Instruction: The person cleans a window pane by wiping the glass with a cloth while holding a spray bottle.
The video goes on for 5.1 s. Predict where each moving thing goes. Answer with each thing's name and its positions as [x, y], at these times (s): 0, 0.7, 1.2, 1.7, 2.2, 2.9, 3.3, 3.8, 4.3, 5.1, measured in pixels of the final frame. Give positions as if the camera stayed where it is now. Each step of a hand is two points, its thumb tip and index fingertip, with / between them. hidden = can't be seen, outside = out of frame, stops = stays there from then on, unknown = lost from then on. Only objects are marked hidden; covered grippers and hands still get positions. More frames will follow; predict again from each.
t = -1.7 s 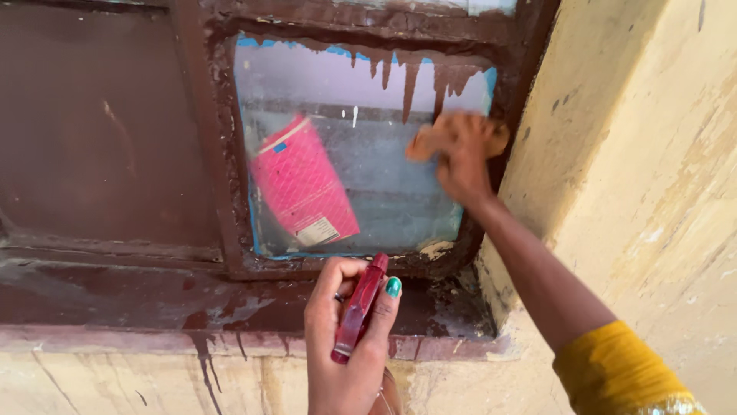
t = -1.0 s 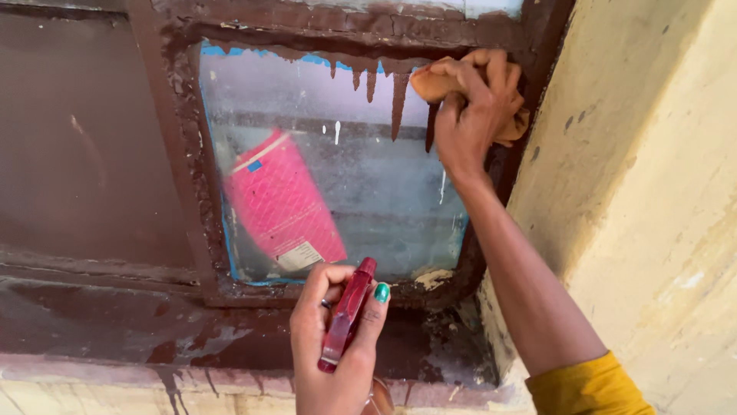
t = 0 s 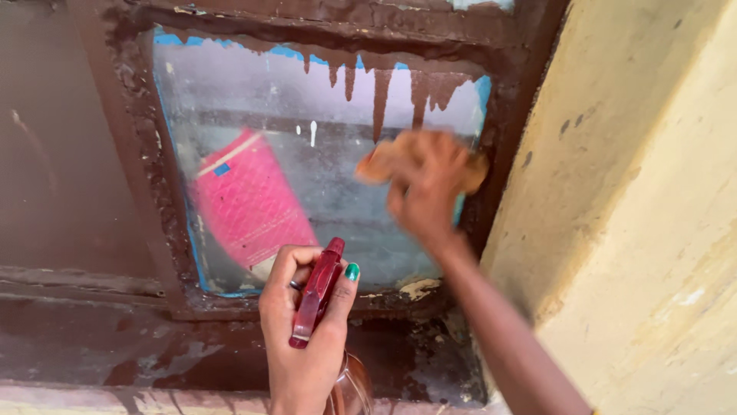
orange cleaning cloth: [423, 161] [436, 120] [386, 143] [384, 165] [396, 225] [418, 164] [382, 226] [360, 209] [348, 192] [344, 152]
brown spray bottle with red nozzle: [314, 320] [279, 323] [258, 323] [240, 325] [261, 330] [228, 335] [211, 333] [186, 331] [161, 336] [153, 334]
left hand: [353, 270]/[334, 266] [320, 275]/[301, 269] [301, 271]/[281, 269] [285, 274]/[263, 273] [299, 285]/[278, 282] [269, 288]/[253, 278] [254, 285]/[233, 277] [231, 281]/[209, 274] [207, 286]/[184, 278] [205, 285]/[185, 276]
right hand: [404, 178]/[386, 165] [418, 138]/[398, 119] [363, 163]/[339, 146] [364, 184]/[341, 172] [377, 231]/[355, 229] [401, 176]/[386, 162] [362, 245]/[342, 232] [338, 227]/[323, 213] [325, 202]/[308, 183] [324, 167]/[301, 151]

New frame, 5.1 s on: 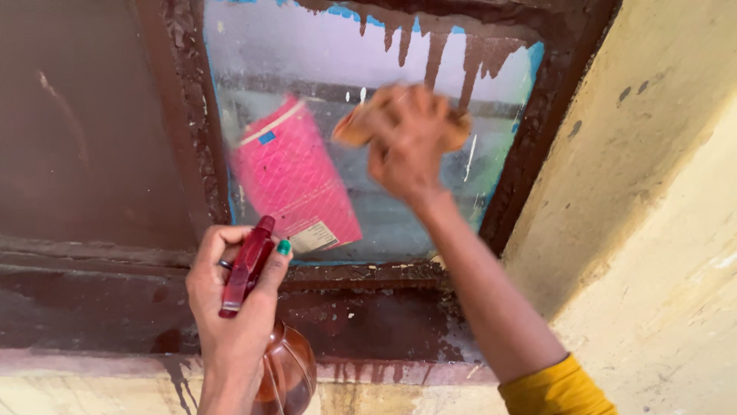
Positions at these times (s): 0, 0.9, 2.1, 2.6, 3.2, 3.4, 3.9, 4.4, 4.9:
orange cleaning cloth: [402, 120] [459, 133] [462, 136] [465, 147] [442, 124] [439, 106] [432, 127] [460, 130] [459, 132]
brown spray bottle with red nozzle: [243, 294] [300, 276] [314, 276] [315, 275] [297, 282] [292, 283] [280, 282] [275, 291] [283, 291]
left hand: [285, 248]/[266, 240] [339, 236]/[320, 231] [358, 238]/[339, 231] [358, 236]/[339, 228] [340, 238]/[320, 231] [336, 241]/[316, 231] [324, 242]/[303, 231] [321, 246]/[300, 238] [328, 247]/[308, 239]
right hand: [380, 135]/[360, 119] [448, 141]/[433, 115] [448, 145]/[432, 122] [444, 155]/[445, 139] [430, 129]/[432, 105] [421, 116]/[412, 94] [414, 138]/[402, 119] [446, 135]/[439, 112] [440, 140]/[435, 119]

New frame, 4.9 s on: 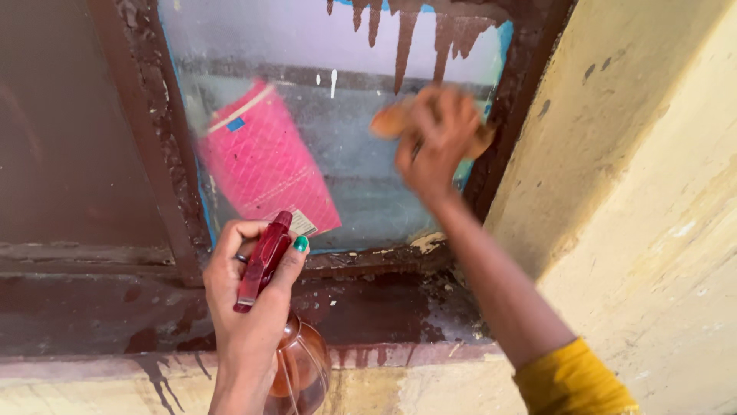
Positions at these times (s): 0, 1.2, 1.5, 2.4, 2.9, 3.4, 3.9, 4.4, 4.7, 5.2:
orange cleaning cloth: [432, 122] [400, 109] [412, 75] [444, 70] [453, 101] [423, 98] [365, 116] [329, 102] [324, 36] [281, 20]
brown spray bottle with red nozzle: [258, 290] [282, 281] [288, 280] [322, 249] [364, 233] [349, 229] [300, 234] [247, 246] [227, 253] [192, 261]
left hand: [303, 243]/[282, 236] [327, 239]/[308, 230] [333, 234]/[316, 227] [360, 203]/[338, 201] [401, 192]/[382, 189] [385, 189]/[366, 180] [336, 188]/[311, 181] [288, 192]/[261, 192] [266, 196]/[240, 196] [231, 204]/[205, 202]
right hand: [414, 131]/[408, 111] [379, 119]/[367, 96] [388, 80]/[383, 51] [429, 81]/[416, 58] [432, 105]/[420, 87] [406, 109]/[398, 84] [344, 133]/[331, 106] [305, 115]/[289, 86] [294, 45]/[279, 8] [245, 28]/outside

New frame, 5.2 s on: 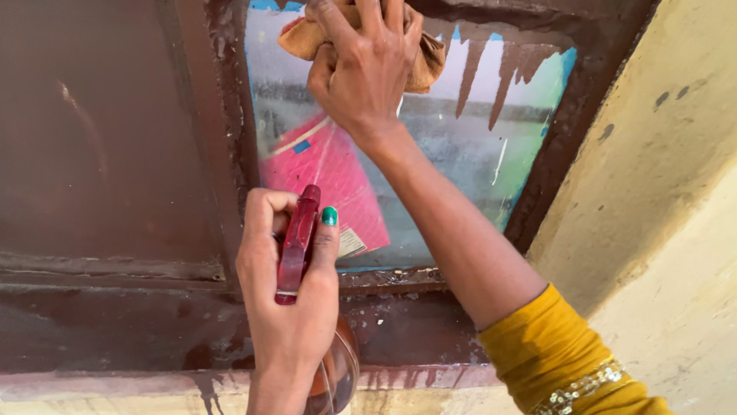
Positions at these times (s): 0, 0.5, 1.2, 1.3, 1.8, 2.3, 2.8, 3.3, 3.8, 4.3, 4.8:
orange cleaning cloth: [363, 46] [334, 52] [315, 52] [311, 95] [314, 88] [325, 113] [354, 134] [378, 155] [398, 180] [420, 213] [444, 222]
brown spray bottle with red nozzle: [293, 274] [275, 275] [251, 283] [254, 280] [244, 288] [254, 293] [279, 299] [294, 295] [318, 289] [335, 279] [388, 274]
left hand: [326, 220]/[306, 218] [307, 224]/[285, 222] [285, 229]/[262, 229] [289, 225]/[266, 227] [279, 238]/[256, 233] [288, 243]/[264, 239] [314, 253]/[292, 246] [326, 253]/[307, 248] [347, 252]/[329, 244] [363, 245]/[347, 237] [414, 242]/[399, 236]
right hand: [328, 53]/[316, 20] [302, 59]/[281, 21] [291, 75]/[269, 30] [287, 121]/[265, 85] [290, 106]/[270, 75] [294, 135]/[280, 110] [330, 156]/[315, 128] [361, 168]/[341, 165] [365, 198]/[356, 188] [417, 227]/[389, 211] [431, 238]/[411, 224]

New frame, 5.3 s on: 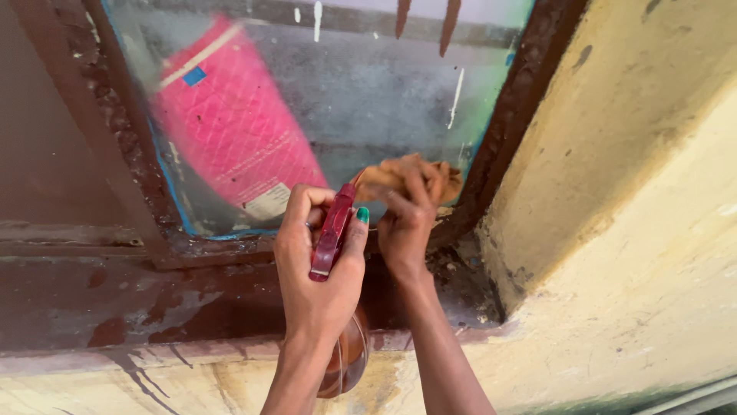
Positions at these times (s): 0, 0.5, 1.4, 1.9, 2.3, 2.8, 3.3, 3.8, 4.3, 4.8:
orange cleaning cloth: [407, 181] [428, 182] [447, 139] [432, 114] [382, 182] [358, 190] [324, 191] [287, 174] [254, 155] [232, 148]
brown spray bottle with red nozzle: [326, 261] [371, 261] [402, 279] [384, 282] [348, 276] [306, 282] [233, 288] [173, 317] [126, 329] [60, 343]
left hand: [359, 219]/[340, 210] [405, 223]/[390, 211] [436, 234]/[420, 226] [416, 237]/[398, 225] [382, 229]/[365, 217] [339, 230]/[319, 220] [269, 234]/[240, 226] [218, 257]/[188, 248] [170, 262]/[133, 257] [112, 274]/[74, 266]
right hand: [396, 197]/[367, 182] [409, 200]/[390, 189] [437, 159]/[423, 137] [424, 141]/[400, 114] [351, 195]/[349, 175] [333, 197]/[329, 173] [280, 208]/[273, 199] [245, 196]/[244, 186] [222, 185]/[201, 161] [200, 175]/[191, 159]

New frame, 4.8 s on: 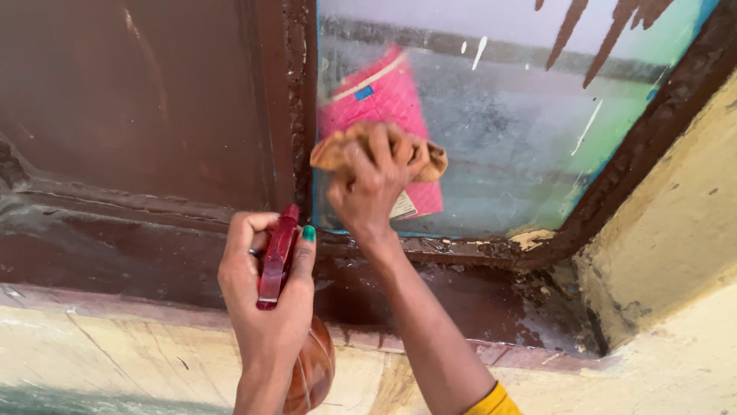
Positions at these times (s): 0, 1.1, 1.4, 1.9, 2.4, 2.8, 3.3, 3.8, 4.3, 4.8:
orange cleaning cloth: [379, 153] [430, 165] [428, 216] [458, 215] [489, 209] [528, 173] [555, 172] [564, 150] [559, 147] [568, 120]
brown spray bottle with red nozzle: [274, 286] [357, 274] [380, 274] [411, 269] [456, 277] [459, 281] [496, 291] [484, 287] [485, 282] [487, 282]
left hand: [307, 241]/[288, 230] [389, 235]/[373, 227] [412, 237]/[396, 229] [441, 231]/[426, 230] [490, 240]/[476, 230] [491, 243]/[475, 238] [536, 248]/[517, 247] [523, 247]/[502, 243] [519, 241]/[502, 229] [522, 228]/[501, 228]
right hand: [350, 173]/[347, 159] [412, 183]/[396, 175] [391, 239]/[391, 230] [422, 228]/[421, 226] [454, 229]/[450, 214] [511, 186]/[497, 182] [542, 183]/[527, 178] [549, 162]/[537, 157] [539, 154]/[528, 146] [542, 138]/[534, 121]

